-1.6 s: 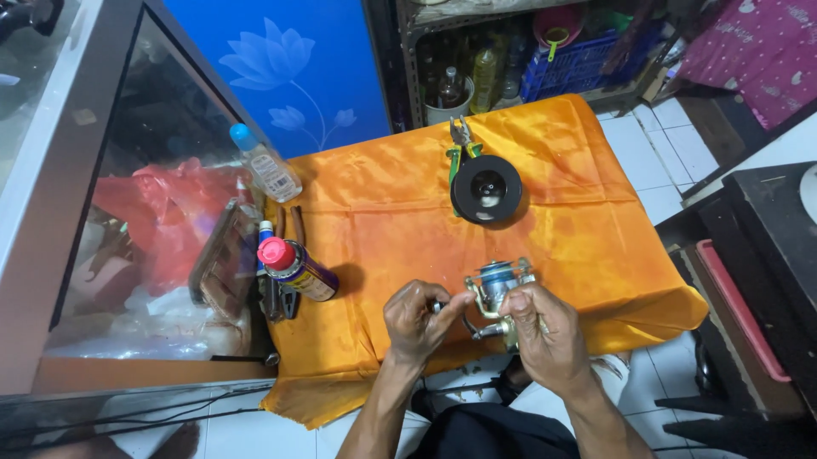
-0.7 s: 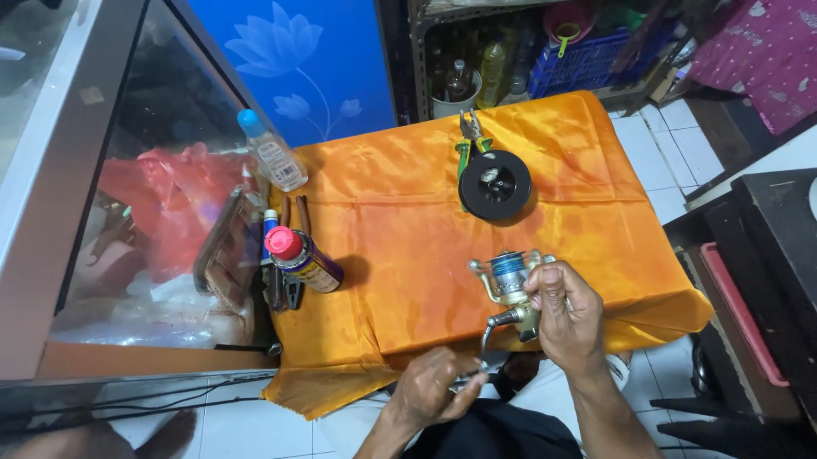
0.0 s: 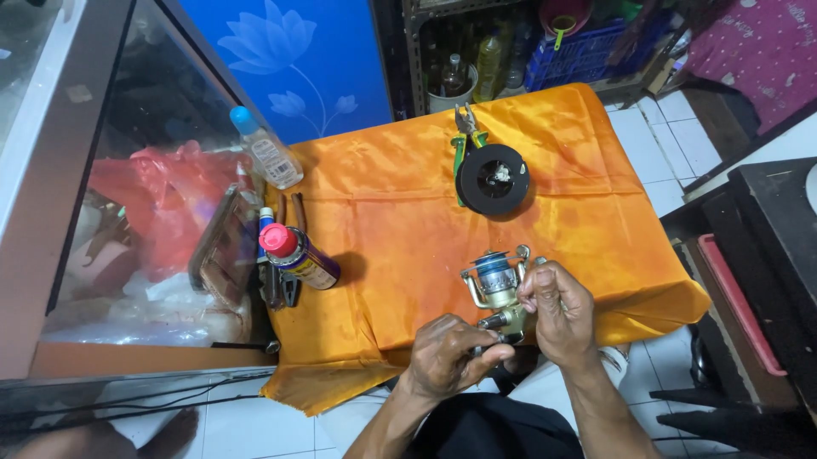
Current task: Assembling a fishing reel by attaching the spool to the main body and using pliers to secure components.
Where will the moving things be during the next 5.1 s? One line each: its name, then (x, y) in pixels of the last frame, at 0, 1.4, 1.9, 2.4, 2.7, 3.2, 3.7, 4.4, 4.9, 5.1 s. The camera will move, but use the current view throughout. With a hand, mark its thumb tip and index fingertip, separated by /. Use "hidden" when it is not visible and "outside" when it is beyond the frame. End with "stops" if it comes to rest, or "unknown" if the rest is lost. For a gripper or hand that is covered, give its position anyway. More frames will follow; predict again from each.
silver spinning fishing reel: (500, 291) (492, 294) (491, 295) (480, 345) (485, 344) (495, 338) (499, 340) (508, 329) (498, 322) (498, 328)
black fishing line spool: (494, 180) (494, 180) (494, 180) (493, 176) (496, 175) (490, 160) (495, 159) (492, 148) (492, 145) (497, 156)
left hand: (511, 351)/(487, 337) (460, 364)/(473, 324) (480, 235)/(483, 234) (470, 216)/(475, 214) (480, 192)/(480, 211) (466, 165)/(477, 179) (473, 167)/(478, 183) (465, 149)/(475, 164) (464, 142)/(473, 159) (468, 154)/(476, 169)
right hand: (543, 276)/(522, 297) (466, 329)/(477, 328) (467, 335)/(489, 343) (480, 425)/(502, 412) (485, 411)/(501, 404) (498, 393)/(513, 394) (503, 390)/(521, 394) (504, 378)/(514, 381) (495, 359)/(522, 371) (503, 367)/(511, 376)

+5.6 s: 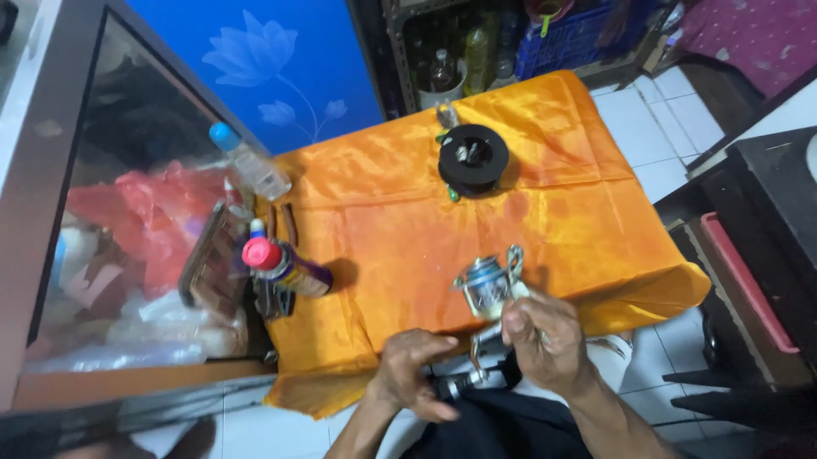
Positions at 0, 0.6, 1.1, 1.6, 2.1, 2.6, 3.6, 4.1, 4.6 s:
silver spinning fishing reel: (490, 296) (482, 305) (488, 288) (478, 294) (494, 288) (487, 297) (506, 280) (493, 291) (508, 270)
left hand: (457, 415)/(452, 343) (450, 338)/(438, 326) (439, 332)/(446, 328) (459, 358)/(445, 344) (446, 326)/(439, 334) (481, 378)/(460, 369) (476, 372)/(458, 381) (448, 304)/(438, 314) (459, 318)/(452, 329)
right hand: (512, 319)/(513, 336) (484, 312)/(494, 339) (505, 297)/(502, 324) (475, 294)/(492, 321) (501, 292)/(521, 324) (511, 289)/(520, 323) (544, 280)/(532, 314) (517, 297)/(516, 332) (554, 266)/(538, 304)

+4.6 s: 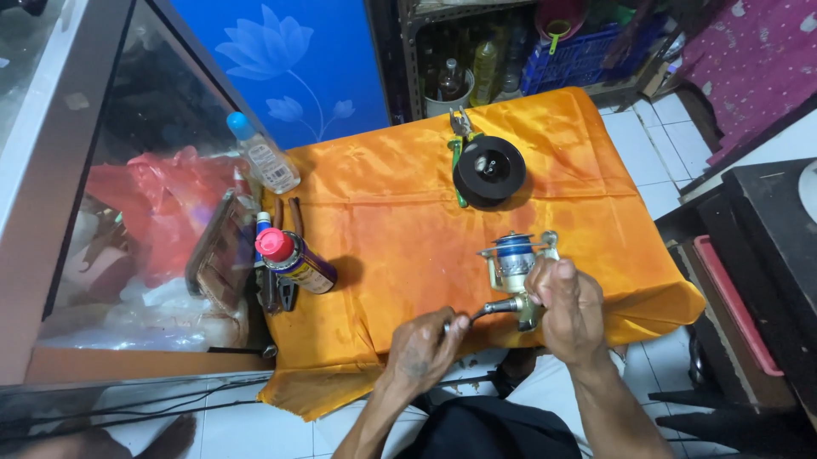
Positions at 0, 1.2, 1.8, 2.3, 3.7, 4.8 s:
silver spinning fishing reel: (517, 273) (516, 280) (505, 289) (513, 277) (502, 297) (513, 299)
left hand: (465, 319)/(456, 331) (469, 335)/(458, 350) (458, 291)/(446, 303) (460, 317)/(455, 322) (504, 190)/(478, 128) (497, 166)/(480, 135)
right hand: (567, 269)/(548, 306) (555, 265)/(548, 309) (533, 280)/(529, 321) (551, 266)/(544, 307) (532, 271)/(527, 321) (544, 277)/(545, 323)

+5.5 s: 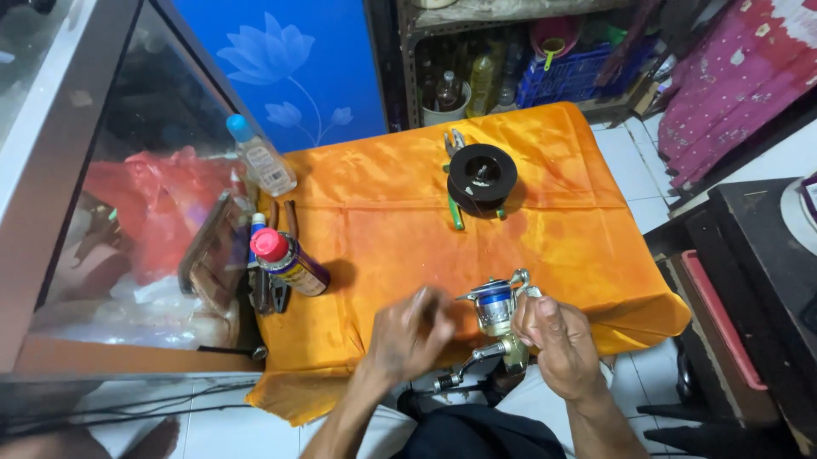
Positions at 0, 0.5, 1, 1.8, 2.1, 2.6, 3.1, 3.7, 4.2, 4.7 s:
silver spinning fishing reel: (499, 319) (493, 329) (490, 312) (477, 306) (486, 295) (492, 285) (485, 300) (487, 295) (490, 288) (483, 297)
left hand: (448, 315)/(444, 310) (480, 413)/(463, 409) (500, 422)/(495, 396) (436, 307)/(427, 295) (433, 317)/(430, 314) (471, 385)/(447, 371) (445, 301)/(426, 311) (430, 320)/(423, 328) (458, 378)/(442, 365) (442, 295)/(423, 301)
right hand: (545, 306)/(538, 345) (563, 301)/(552, 350) (538, 305)/(521, 341) (514, 305)/(507, 310) (547, 289)/(515, 319) (536, 292)/(512, 319) (519, 306)/(505, 341) (543, 285)/(525, 321) (535, 276)/(517, 306) (520, 294)/(508, 328)

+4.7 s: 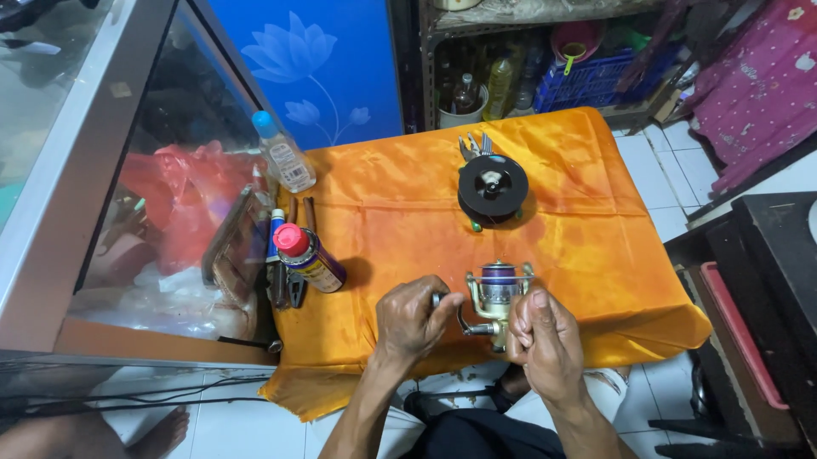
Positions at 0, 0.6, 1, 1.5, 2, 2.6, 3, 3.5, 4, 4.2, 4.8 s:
silver spinning fishing reel: (500, 298) (514, 286) (512, 284) (501, 302) (509, 303) (506, 298) (501, 306) (512, 285) (494, 298) (500, 300) (513, 288)
left hand: (460, 296)/(439, 301) (455, 314)/(436, 336) (488, 381)/(458, 382) (478, 319)/(457, 323) (451, 310)/(433, 323) (498, 391)/(468, 379) (468, 304)/(444, 309) (460, 338)/(449, 352) (474, 336)/(453, 333) (460, 297)/(443, 305) (477, 369)/(464, 366)
right hand: (539, 297)/(526, 330) (570, 286)/(549, 317) (560, 274)/(543, 307) (545, 287)/(535, 321) (570, 281)/(551, 315) (557, 270)/(543, 301) (542, 289)/(531, 324) (573, 264)/(552, 296) (540, 281)/(526, 314) (543, 289)/(530, 323) (573, 264)/(551, 297)

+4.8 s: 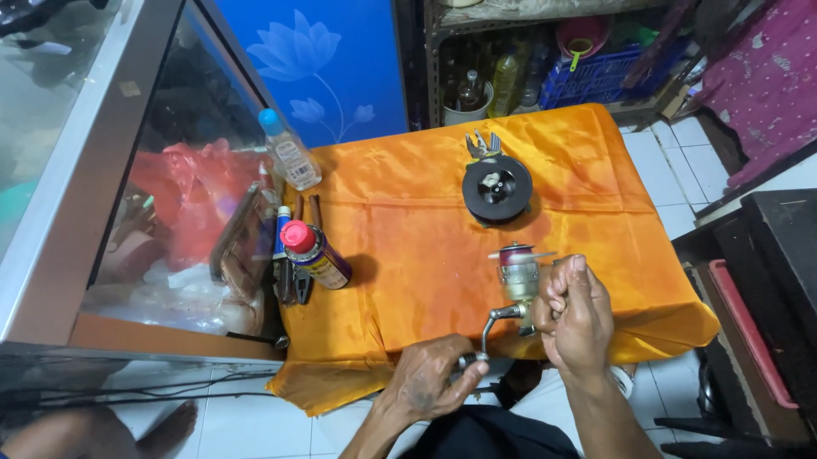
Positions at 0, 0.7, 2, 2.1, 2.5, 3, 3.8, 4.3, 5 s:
silver spinning fishing reel: (521, 283) (513, 301) (518, 295) (514, 293) (514, 283) (512, 296) (513, 302) (501, 300) (500, 316)
left hand: (484, 363)/(471, 360) (459, 282)/(448, 300) (467, 277)/(453, 297) (459, 275)/(446, 295) (463, 329)/(450, 346) (509, 389)/(478, 376) (514, 357)/(491, 346) (448, 284)/(464, 306) (446, 322)/(448, 315)
right hand: (582, 259)/(559, 292) (568, 285)/(551, 318) (562, 285)/(542, 317) (567, 284)/(549, 317) (578, 263)/(557, 295) (566, 264)/(548, 290) (562, 297)/(543, 325) (491, 352)/(486, 360) (504, 354)/(496, 380)

